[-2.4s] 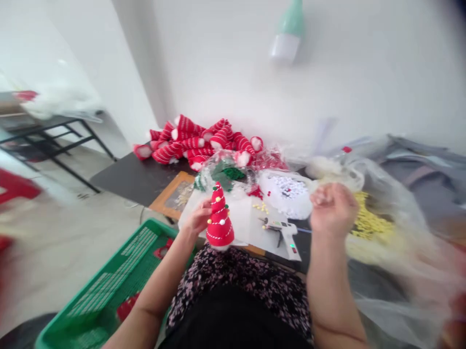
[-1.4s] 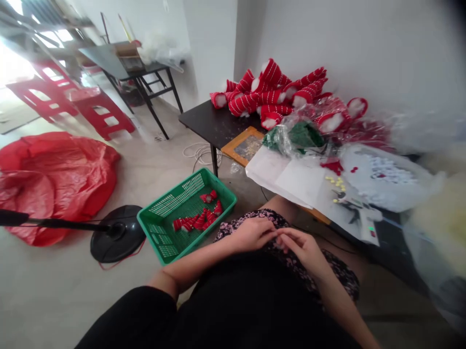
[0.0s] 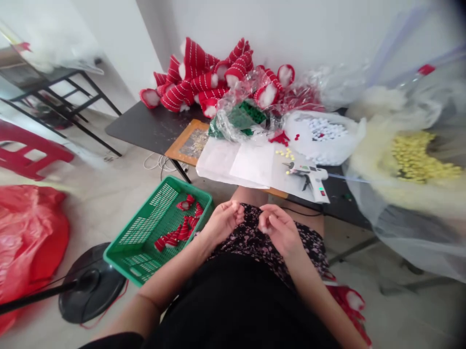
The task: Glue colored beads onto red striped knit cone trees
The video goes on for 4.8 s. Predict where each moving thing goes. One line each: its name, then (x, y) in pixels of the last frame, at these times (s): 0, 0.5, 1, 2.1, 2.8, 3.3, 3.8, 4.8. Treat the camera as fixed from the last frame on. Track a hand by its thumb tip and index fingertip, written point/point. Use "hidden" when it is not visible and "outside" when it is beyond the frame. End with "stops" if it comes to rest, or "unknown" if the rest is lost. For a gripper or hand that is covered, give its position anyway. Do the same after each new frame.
left hand: (240, 202)/(235, 211) (241, 190)/(253, 193) (245, 188)/(266, 196) (271, 213)/(274, 212) (274, 212)/(280, 213) (270, 212)/(271, 215) (273, 214)/(272, 217) (270, 210)/(272, 215)
right hand: (267, 216)/(258, 209) (263, 220)/(255, 214) (271, 226)/(262, 217) (277, 212)/(269, 210) (284, 218)/(273, 216) (277, 224)/(270, 212) stops

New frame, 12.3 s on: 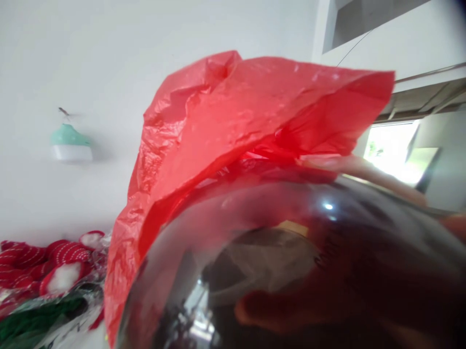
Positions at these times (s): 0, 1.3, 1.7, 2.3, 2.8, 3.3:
dark bottle in red plastic bag: hidden hidden (282, 202) (277, 212) (275, 217) (275, 217)
black bottle lid with pink handle: hidden hidden hidden outside (235, 277) (250, 268)
black smartphone: hidden hidden (310, 270) (310, 270) (304, 265) (301, 255)

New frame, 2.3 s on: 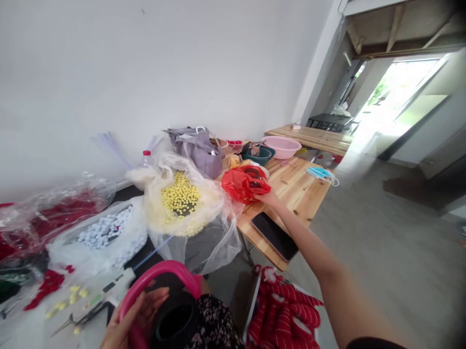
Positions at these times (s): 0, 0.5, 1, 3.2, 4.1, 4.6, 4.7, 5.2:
white hot glue gun: (108, 296) (108, 296) (108, 296) (120, 301) (66, 303) (103, 281) (83, 293) (86, 312)
black bottle lid with pink handle: (169, 308) (196, 246) (212, 237) hidden hidden hidden hidden hidden
black smartphone: (275, 236) (269, 229) (268, 226) hidden hidden hidden hidden hidden
left hand: (146, 290)/(150, 285) (179, 230)/(184, 227) (193, 219)/(197, 221) outside unknown

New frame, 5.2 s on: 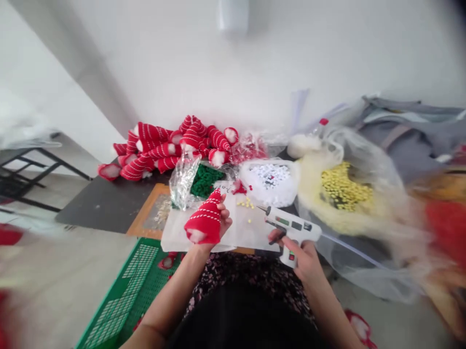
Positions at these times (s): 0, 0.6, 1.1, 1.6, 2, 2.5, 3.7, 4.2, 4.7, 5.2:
plain red striped knit cone tree: (206, 220) (230, 210) (231, 210) (231, 212) (232, 213) (234, 210) (236, 211) (236, 213) stops
white hot glue gun: (293, 228) (267, 212) (262, 214) (259, 216) (267, 214) (273, 237) (278, 234) (271, 234) (277, 230) (273, 229)
left hand: (213, 203)/(217, 192) (220, 194)/(231, 196) (228, 199)/(230, 197) unknown
right hand: (280, 234)/(275, 232) (252, 221)/(252, 215) (249, 223)/(250, 223) (248, 224)/(250, 218) (255, 223)/(254, 221) (266, 242)/(264, 252) (268, 239)/(267, 240) (262, 238)/(265, 244) (270, 235)/(268, 244) (267, 235)/(266, 245)

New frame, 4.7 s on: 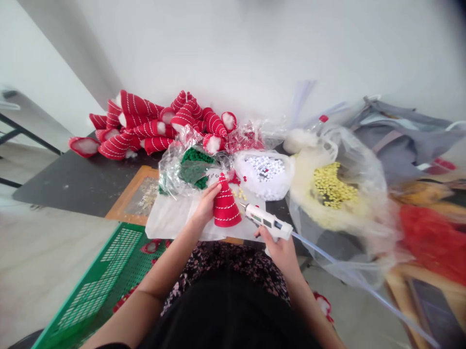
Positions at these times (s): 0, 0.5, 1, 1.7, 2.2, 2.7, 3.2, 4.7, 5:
plain red striped knit cone tree: (226, 205) (226, 207) (234, 204) (233, 204) (233, 207) (230, 206) (229, 209) (233, 212) (233, 214)
white hot glue gun: (268, 223) (263, 222) (261, 232) (267, 229) (260, 223) (272, 223) (267, 220) (266, 215) (264, 216)
left hand: (223, 184)/(226, 182) (224, 187)/(227, 183) (237, 187)/(235, 184) (236, 185)/(236, 185) (237, 188)/(239, 188) (229, 184)/(232, 183) (228, 187)/(231, 185) (233, 195)/(234, 188) (234, 198)/(235, 192)
right hand: (260, 228)/(257, 235) (257, 227)/(255, 237) (254, 236)/(256, 243) (260, 232)/(260, 236) (253, 227)/(254, 230) (265, 227)/(262, 230) (258, 225)/(259, 236) (258, 220)/(258, 218) (256, 222)/(259, 214)

